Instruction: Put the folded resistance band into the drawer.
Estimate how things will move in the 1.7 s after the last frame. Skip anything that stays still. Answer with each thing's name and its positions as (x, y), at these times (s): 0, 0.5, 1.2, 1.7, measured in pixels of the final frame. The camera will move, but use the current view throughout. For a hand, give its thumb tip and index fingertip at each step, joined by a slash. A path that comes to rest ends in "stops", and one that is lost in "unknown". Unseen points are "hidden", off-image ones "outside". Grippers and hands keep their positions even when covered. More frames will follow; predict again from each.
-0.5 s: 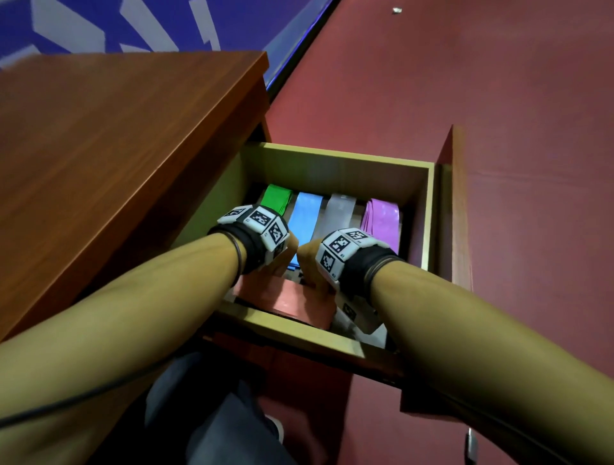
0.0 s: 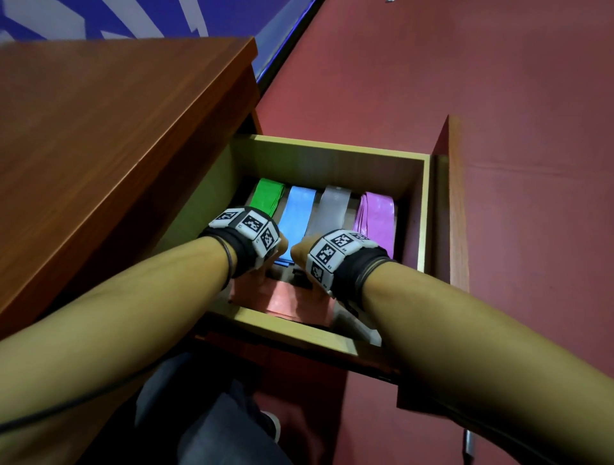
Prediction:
folded salmon-pink resistance band: (283, 298) (299, 303) stops
wooden desk drawer: (324, 249) (324, 249) (329, 258) (282, 256)
left hand: (261, 274)/(266, 265) (292, 231)/(292, 229) (441, 276)/(491, 307) (347, 280)/(345, 277)
right hand: (308, 276)/(312, 270) (319, 238)/(324, 237) (434, 218)/(439, 202) (349, 194)/(355, 176)

